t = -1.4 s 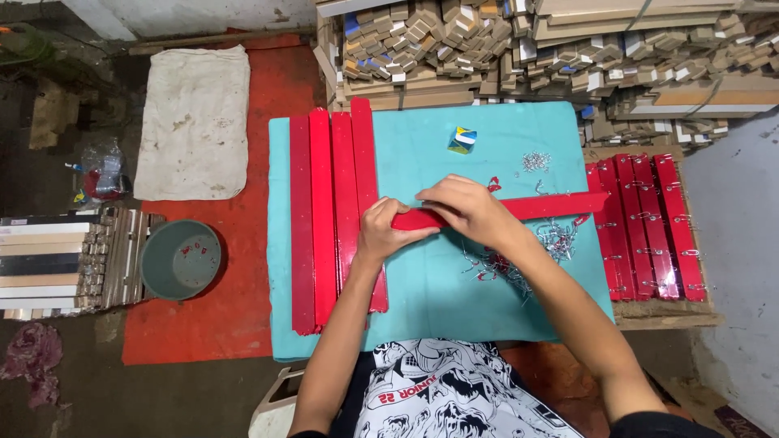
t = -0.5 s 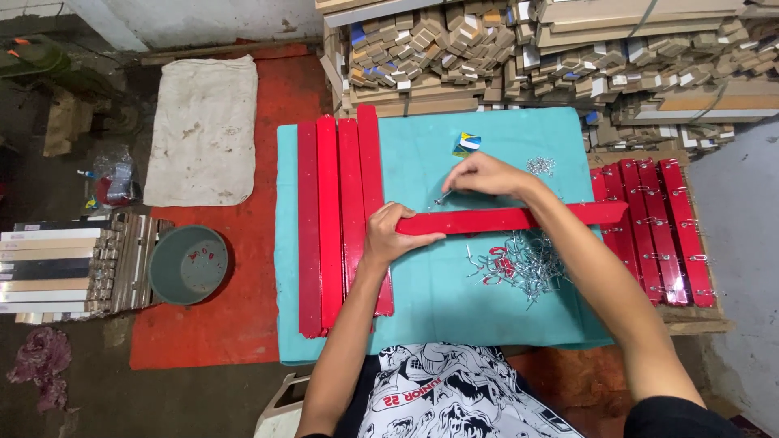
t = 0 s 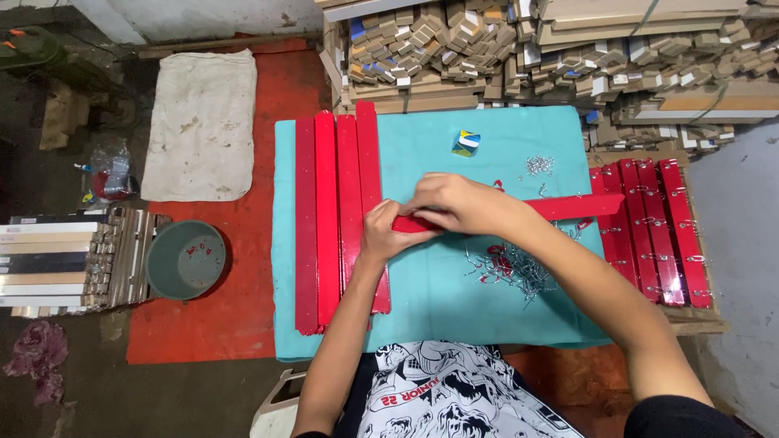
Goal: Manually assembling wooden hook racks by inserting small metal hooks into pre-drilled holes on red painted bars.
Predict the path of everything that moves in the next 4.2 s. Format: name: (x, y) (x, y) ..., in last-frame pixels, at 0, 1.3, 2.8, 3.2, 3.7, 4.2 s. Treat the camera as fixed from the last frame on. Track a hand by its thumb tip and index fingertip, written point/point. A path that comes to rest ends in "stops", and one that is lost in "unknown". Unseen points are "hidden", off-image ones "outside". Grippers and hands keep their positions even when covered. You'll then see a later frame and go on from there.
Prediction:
red painted wooden bar: (508, 213) (508, 213) (508, 208) (512, 218) (521, 232) (512, 200)
long thin metal pin: hidden hidden hidden (414, 198) (437, 194) hidden
right hand: (414, 216)/(409, 217) (403, 210)/(402, 208) (377, 200)/(381, 203) (400, 179)/(410, 191) (441, 180)/(452, 189) (453, 192)/(468, 199)

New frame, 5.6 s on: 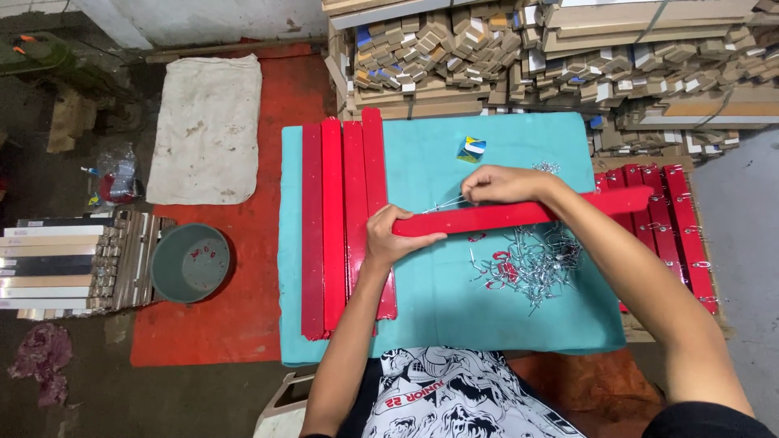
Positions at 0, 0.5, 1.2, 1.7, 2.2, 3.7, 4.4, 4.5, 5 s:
red painted wooden bar: (521, 214) (514, 213) (514, 212) (515, 222) (525, 206) (517, 208) (514, 201) (509, 202) (514, 210)
long thin metal pin: (443, 204) (428, 207) (406, 210) (420, 212) (436, 202) (400, 217) stops
left hand: (439, 237)/(407, 220) (435, 238)/(409, 223) (437, 238)/(406, 224) (441, 240)/(411, 227) (436, 234)/(401, 220) (434, 235)/(396, 231) (430, 235)/(393, 229) (431, 235)/(394, 233) (438, 240)/(390, 246)
right hand: (468, 198)/(482, 201) (423, 228)/(418, 225) (379, 197)/(389, 209) (406, 206)/(415, 214) (461, 195)/(479, 196) (391, 227)/(391, 204) (380, 219)/(378, 217) (390, 215)/(387, 217) (396, 216)/(397, 222)

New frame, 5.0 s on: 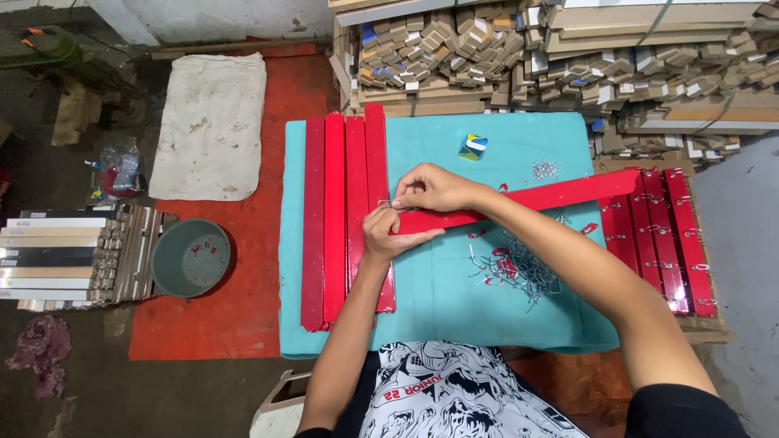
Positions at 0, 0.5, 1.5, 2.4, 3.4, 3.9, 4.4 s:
red painted wooden bar: (514, 203) (513, 201) (506, 194) (512, 195) (506, 207) (507, 214) (510, 222)
long thin metal pin: (397, 204) (397, 205) (395, 201) (395, 191) (413, 217) (418, 215) (423, 211)
left hand: (437, 232)/(390, 237) (434, 231)/(391, 237) (433, 223)/(392, 223) (378, 185)/(370, 193) (421, 207)/(422, 194) (444, 202)/(454, 191) (446, 205)/(463, 211)
right hand: (396, 207)/(398, 213) (395, 204)/(393, 207) (439, 221)/(442, 212) (441, 217)/(443, 203) (429, 248)/(431, 222) (430, 245)/(441, 209) (430, 248)/(428, 183)

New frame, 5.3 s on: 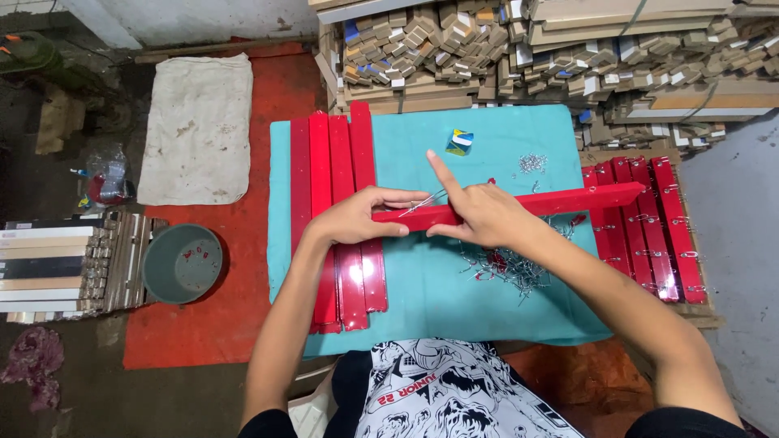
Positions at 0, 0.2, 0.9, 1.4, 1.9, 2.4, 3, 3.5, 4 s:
red painted wooden bar: (502, 209) (501, 205) (503, 204) (491, 205) (454, 165) (460, 179) (481, 239) (455, 263) (446, 262)
long thin metal pin: (421, 203) (420, 202) (426, 201) (443, 180) (495, 232) hidden hidden hidden hidden
left hand: (412, 233)/(429, 193) (412, 223)/(427, 194) (411, 216)/(416, 205) (397, 219)/(403, 209) (352, 203)/(358, 195) (357, 220)/(362, 210) (430, 340)/(427, 287) (463, 232)/(454, 205) (446, 223)/(422, 194)
right hand: (428, 237)/(430, 157) (432, 230)/(435, 193) (441, 192)/(444, 198) (465, 173)/(466, 176) (500, 235)/(499, 236) (539, 174)/(529, 164) (555, 157)/(547, 165) (468, 149)/(462, 155) (462, 267)/(463, 258)

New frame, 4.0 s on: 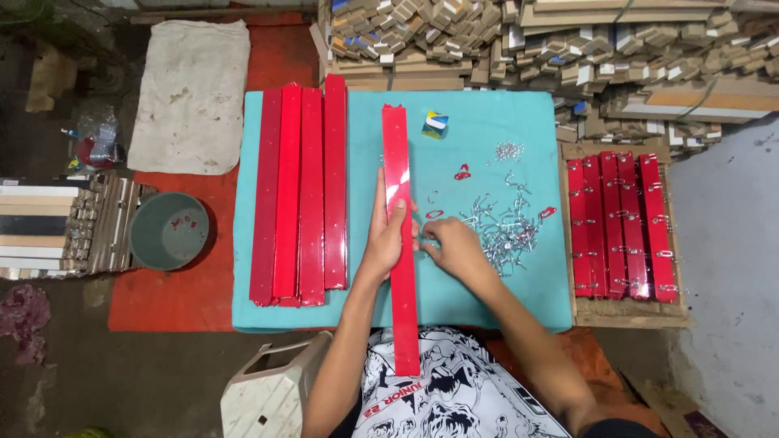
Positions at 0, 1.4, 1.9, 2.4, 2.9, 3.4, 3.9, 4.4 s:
red painted wooden bar: (400, 241) (429, 239) (429, 234) (426, 228) (427, 234) (416, 229) stops
small metal hook: (421, 238) (452, 112) (446, 105) (437, 97) (427, 110) (410, 117) (408, 113) (397, 113)
left hand: (402, 201)/(382, 171) (432, 198)/(413, 165) (435, 195)/(416, 160) (431, 191)/(413, 154) (431, 194)/(412, 161) (423, 214)/(402, 183) (421, 212)/(401, 181) (415, 210)/(392, 180)
right hand: (425, 248)/(426, 239) (449, 110)/(462, 84) (445, 101)/(458, 75) (430, 101)/(437, 81) (422, 116)/(425, 100) (489, 143)/(492, 132) (507, 183)/(506, 175) (514, 172)/(520, 157)

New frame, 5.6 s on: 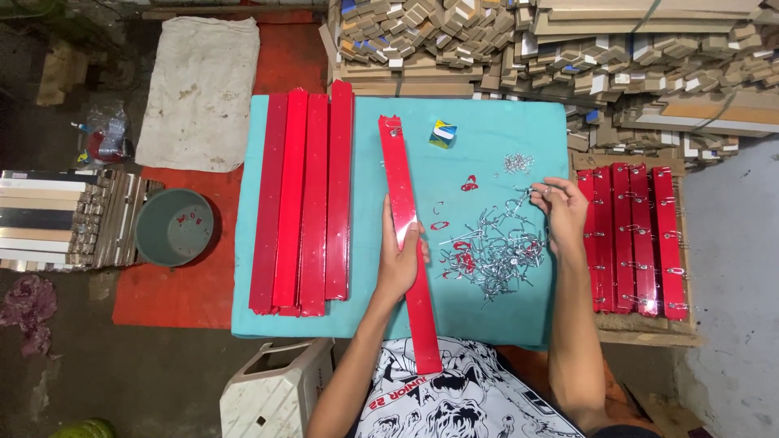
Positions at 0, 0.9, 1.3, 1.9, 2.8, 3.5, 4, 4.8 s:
small metal hook: (533, 191) (528, 187) (526, 185) (524, 178) (528, 159) (419, 177) (418, 176) (400, 186)
right hand: (547, 193)/(548, 179) (550, 182)/(543, 170) (545, 172)/(535, 166) (534, 175)/(531, 158) (524, 163)/(541, 144) (418, 179)/(429, 169) (419, 180)/(427, 172) (401, 187)/(400, 187)

